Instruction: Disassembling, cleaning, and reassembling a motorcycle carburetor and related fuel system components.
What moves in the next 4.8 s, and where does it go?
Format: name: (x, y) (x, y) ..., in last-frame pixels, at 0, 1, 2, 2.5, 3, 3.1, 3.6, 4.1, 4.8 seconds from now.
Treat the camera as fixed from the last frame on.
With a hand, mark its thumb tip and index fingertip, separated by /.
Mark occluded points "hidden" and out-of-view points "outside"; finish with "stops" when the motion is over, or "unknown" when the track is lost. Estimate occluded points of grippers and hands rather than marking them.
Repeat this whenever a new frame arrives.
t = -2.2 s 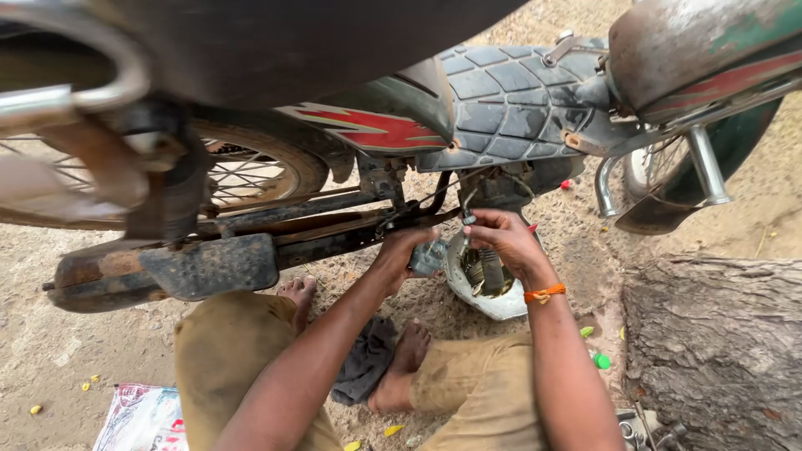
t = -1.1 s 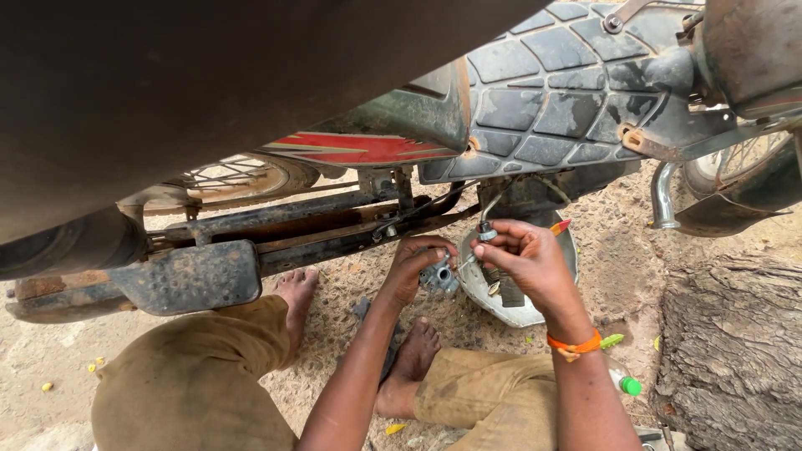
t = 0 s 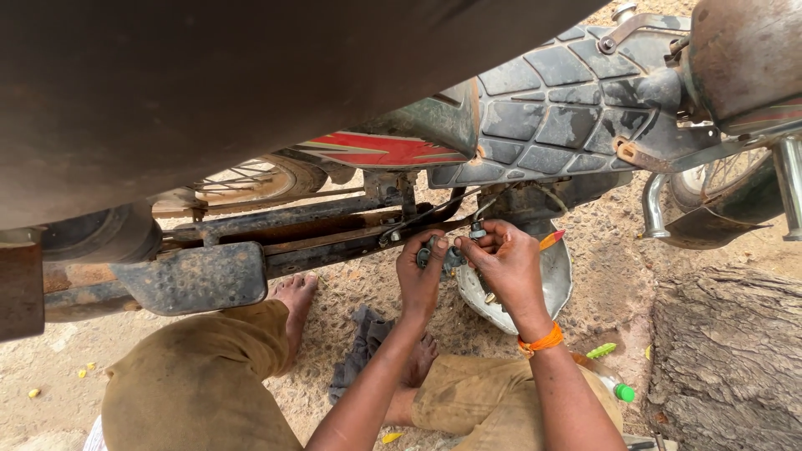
grey metal carburetor body: (441, 257) (453, 257) (455, 247) stops
throttle cable with metal cap and slide: (477, 233) (466, 224) (459, 217) (456, 217) (455, 214) (457, 213) (461, 213) (464, 216) (457, 215)
left hand: (442, 244)/(443, 238) (441, 233)/(444, 232) (440, 222)/(458, 224) (436, 219)/(456, 222) (437, 222)/(449, 217) (442, 226)/(443, 217) (439, 220)/(451, 216) (437, 217)/(459, 217) (435, 225)/(435, 227)
right hand: (461, 240)/(478, 226) (462, 237)/(464, 225) (465, 215)/(451, 209) (465, 215)/(458, 209) (458, 216)/(454, 211) (455, 216)/(456, 207) (468, 215)/(456, 211) (470, 224)/(458, 217) (460, 222)/(458, 215)

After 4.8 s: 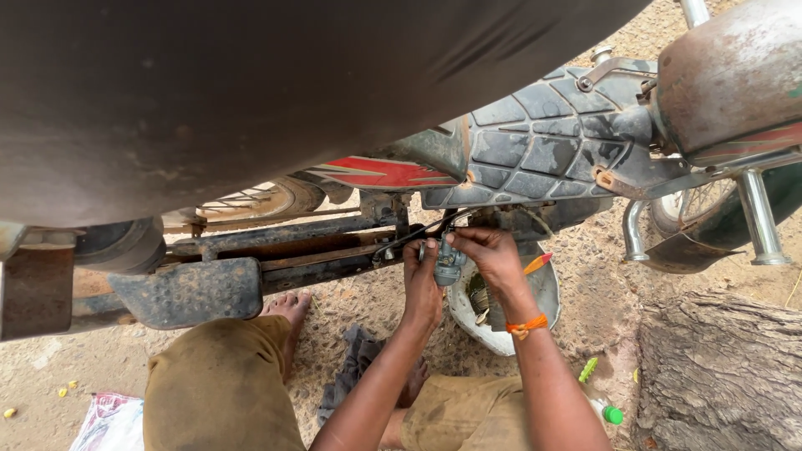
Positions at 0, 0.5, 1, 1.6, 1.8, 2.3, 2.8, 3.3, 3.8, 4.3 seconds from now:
left hand: (427, 243)/(428, 245) (430, 240)/(429, 240) (453, 226)/(446, 234) (451, 225)/(456, 235) (449, 228)/(456, 238) (450, 228)/(461, 236) (451, 227)/(461, 239) (455, 235)/(458, 230) (445, 232)/(455, 236) (455, 234)/(456, 232)
right hand: (451, 240)/(450, 234) (439, 269)/(462, 254) (436, 286)/(456, 261) (437, 277)/(456, 258) (434, 279)/(449, 264) (434, 276)/(462, 259) (446, 278)/(448, 265) (444, 276)/(446, 263) (435, 278)/(444, 268) (445, 277)/(446, 266)

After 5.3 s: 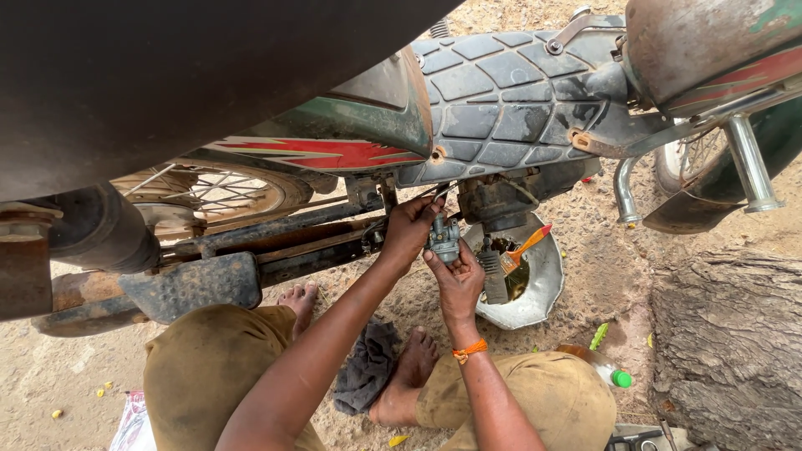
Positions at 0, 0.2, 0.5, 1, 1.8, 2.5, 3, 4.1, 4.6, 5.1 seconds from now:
left hand: (436, 206)/(441, 200) (437, 204)/(443, 204) (441, 205)/(442, 203) (437, 205)/(440, 200) (434, 207)/(444, 205) (437, 203)/(444, 205) (436, 206)/(442, 200) (452, 231)/(429, 210) (457, 240)/(431, 214) (447, 235)/(429, 213)
right hand: (427, 253)/(435, 241) (426, 251)/(435, 241) (425, 253)/(436, 238) (424, 252)/(434, 244) (432, 252)/(437, 240) (431, 251)/(438, 242) (424, 251)/(437, 239) (468, 218)/(466, 204) (445, 199)/(433, 201) (443, 203)/(429, 201)

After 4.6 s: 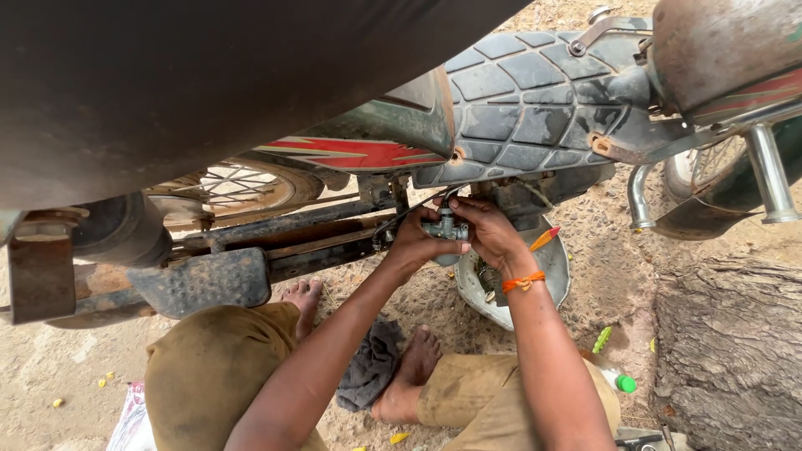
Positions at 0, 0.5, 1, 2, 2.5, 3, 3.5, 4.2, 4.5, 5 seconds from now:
left hand: (464, 245)/(437, 217) (454, 240)/(435, 216) (457, 235)/(430, 207) (454, 241)/(418, 207) (457, 236)/(425, 213) (460, 240)/(427, 211) (462, 241)/(429, 212) (465, 237)/(431, 209) (469, 246)/(435, 208) (458, 243)/(434, 215)
right hand: (454, 204)/(440, 205) (451, 208)/(436, 205) (445, 210)/(438, 208) (436, 218)/(441, 216) (442, 213)/(445, 207) (435, 218)/(446, 211) (448, 214)/(440, 206) (454, 217)/(445, 204) (439, 218)/(439, 211) (443, 223)/(436, 209)

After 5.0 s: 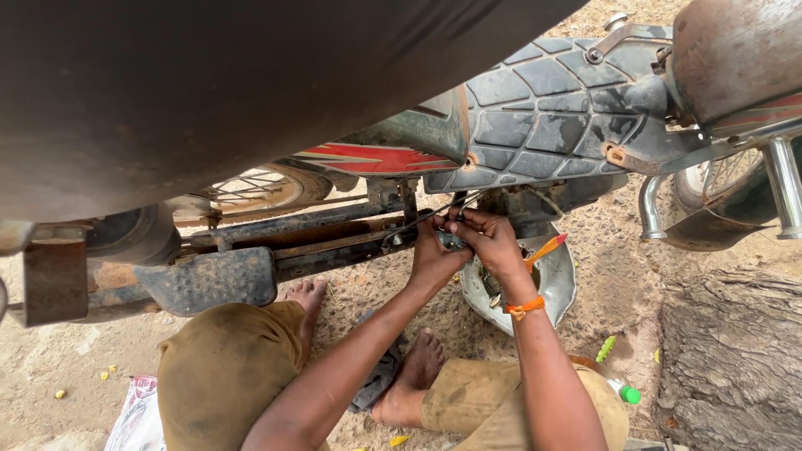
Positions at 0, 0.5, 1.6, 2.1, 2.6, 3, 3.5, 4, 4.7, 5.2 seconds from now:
left hand: (468, 248)/(444, 219) (470, 258)/(451, 222) (466, 257)/(446, 221) (470, 257)/(450, 221) (467, 257)/(448, 214) (459, 256)/(454, 221) (453, 251)/(449, 219) stops
right hand: (453, 228)/(446, 213) (439, 225)/(461, 210) (433, 222)/(434, 212) (451, 222)/(451, 212) (450, 235)/(443, 216) (454, 235)/(448, 217) (443, 230)/(442, 212) stops

